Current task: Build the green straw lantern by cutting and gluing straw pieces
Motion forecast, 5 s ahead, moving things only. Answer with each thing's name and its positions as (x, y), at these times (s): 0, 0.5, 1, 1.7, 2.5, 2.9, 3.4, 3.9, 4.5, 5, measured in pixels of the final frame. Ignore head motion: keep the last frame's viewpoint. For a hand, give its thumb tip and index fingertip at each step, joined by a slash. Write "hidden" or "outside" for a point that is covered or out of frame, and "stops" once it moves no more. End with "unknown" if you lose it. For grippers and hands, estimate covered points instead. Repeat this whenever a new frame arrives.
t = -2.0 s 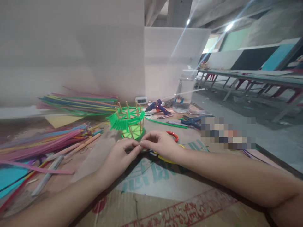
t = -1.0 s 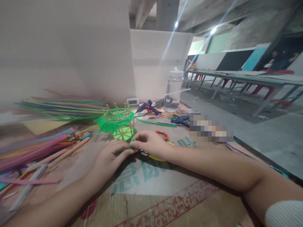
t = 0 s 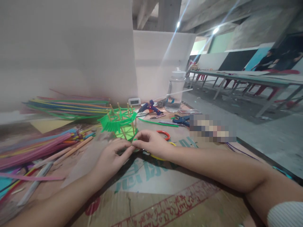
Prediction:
right hand: (131, 145)/(134, 142) (134, 143)/(129, 137) (131, 148)/(128, 137) (133, 141)/(133, 143) (130, 143)/(135, 142) (131, 143)/(135, 142) (134, 142)/(136, 141) (136, 140)/(138, 144) (135, 142)/(138, 143) (136, 153)/(137, 144)

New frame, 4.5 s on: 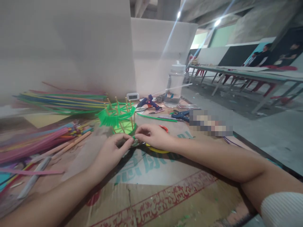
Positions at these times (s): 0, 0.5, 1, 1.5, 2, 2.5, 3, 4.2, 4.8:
short green straw pieces: (134, 138) (133, 136) (129, 132) (134, 136) (135, 140) (135, 140) (135, 139) (135, 141) (136, 142)
scissors with red and yellow handles: (155, 141) (155, 141) (158, 140) (164, 134) stops
left hand: (134, 139)/(133, 144) (132, 138)/(133, 143) (127, 134)/(127, 136) (132, 138)/(131, 143) (133, 138)/(133, 143) (134, 140)/(134, 142) stops
right hand: (134, 136)/(136, 138) (135, 147)/(135, 139) (149, 141)/(146, 138) (138, 133)/(137, 132) (137, 140)/(138, 140) (136, 142)/(137, 143) (136, 142)/(137, 143) (201, 116)/(195, 117) (216, 114)/(211, 118)

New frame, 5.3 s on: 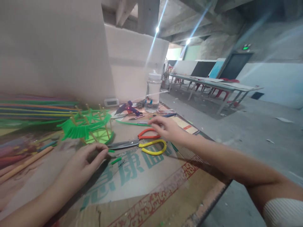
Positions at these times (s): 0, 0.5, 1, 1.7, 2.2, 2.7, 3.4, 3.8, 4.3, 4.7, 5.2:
short green straw pieces: (111, 151) (107, 147) (106, 144) (113, 139) (113, 138) (109, 142) (107, 146) (107, 145) (107, 145) (108, 145) (107, 147)
left hand: (109, 151)/(107, 153) (104, 147)/(103, 151) (104, 148)/(104, 152) (114, 157)/(115, 154) (111, 154)/(113, 155) (105, 146)/(108, 148) (107, 148)/(106, 150) (107, 149)/(106, 150) (108, 148)/(110, 140) (111, 152)/(112, 140) (111, 153)/(115, 141)
right hand: (152, 125)/(148, 126) (105, 151)/(107, 147) (108, 147)/(110, 148) (117, 139)/(117, 141) (117, 138)/(112, 137) (110, 141)/(115, 140) (103, 153)/(110, 151) (103, 151)/(110, 151) (104, 150)/(109, 151) (106, 149)/(111, 151) (105, 150)/(111, 153)

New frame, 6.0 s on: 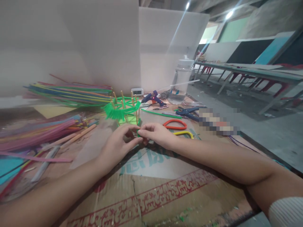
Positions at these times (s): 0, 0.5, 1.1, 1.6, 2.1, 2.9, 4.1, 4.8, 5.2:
long green straw: (161, 114) (161, 114) (161, 114) (161, 114) (161, 114) (158, 114) (164, 98) (159, 102) (174, 97)
left hand: (140, 137)/(140, 131) (141, 135)/(142, 136) (140, 134)/(141, 140) (140, 134)/(140, 139) (138, 133)/(138, 141) (140, 134)/(140, 135) (142, 139)/(144, 140) (140, 135)/(142, 135) (142, 136)/(144, 139)
right hand: (134, 133)/(140, 137) (136, 131)/(140, 133) (138, 129)/(142, 131) (138, 128)/(141, 132) (138, 129)/(142, 131) (151, 117)/(149, 118) (158, 110)/(154, 115) (140, 133)/(140, 132) (142, 133)/(143, 135)

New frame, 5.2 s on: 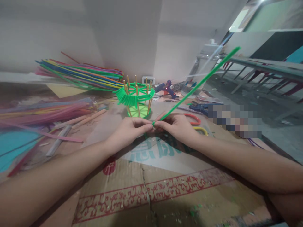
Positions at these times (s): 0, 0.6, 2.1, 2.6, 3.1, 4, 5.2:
long green straw: (197, 86) (172, 82) (200, 60) (213, 65) (198, 78) (192, 95) (187, 86)
left hand: (154, 126)/(155, 130) (153, 124)/(152, 130) (154, 130)/(154, 135) (156, 130)/(156, 132) (155, 130)/(151, 136) (156, 129)/(154, 137) (154, 125)/(152, 133)
right hand: (154, 123)/(155, 125) (161, 112)/(161, 116) (152, 126)/(156, 128) (151, 126)/(157, 128) (151, 126)/(155, 127) (155, 124)/(156, 125) (170, 119)/(167, 118)

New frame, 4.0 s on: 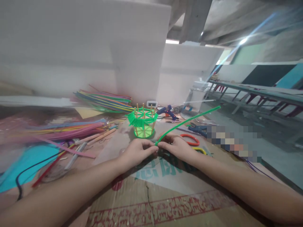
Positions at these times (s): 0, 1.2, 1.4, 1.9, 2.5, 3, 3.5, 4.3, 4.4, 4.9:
short green straw pieces: (156, 144) (155, 140) (155, 141) hidden hidden (155, 142) (156, 146) (153, 139) (153, 138) (152, 136)
scissors with red and yellow handles: (187, 144) (187, 144) (187, 144) (187, 144) (187, 144) (187, 144) (187, 144) (187, 144) (177, 145) (183, 138)
long green straw: (186, 121) (183, 114) (177, 115) (186, 117) (184, 116) (183, 111) (178, 112) (173, 107) (180, 105) (169, 104)
left hand: (159, 148)/(157, 155) (157, 144)/(155, 151) (157, 144)/(155, 151) (157, 147)/(157, 154) (157, 145)/(156, 153) (157, 145)/(156, 153) (158, 150)/(156, 153) (155, 141)/(153, 149) (155, 141)/(153, 148) (153, 139)/(152, 147)
right hand: (158, 144)/(159, 144) (171, 139)/(168, 138) (156, 141)/(157, 143) (155, 143)/(156, 146) (154, 142)/(157, 145) (154, 142)/(157, 145) (154, 140)/(158, 144) (175, 142)/(171, 137) (185, 148)/(175, 140) (183, 147)/(178, 137)

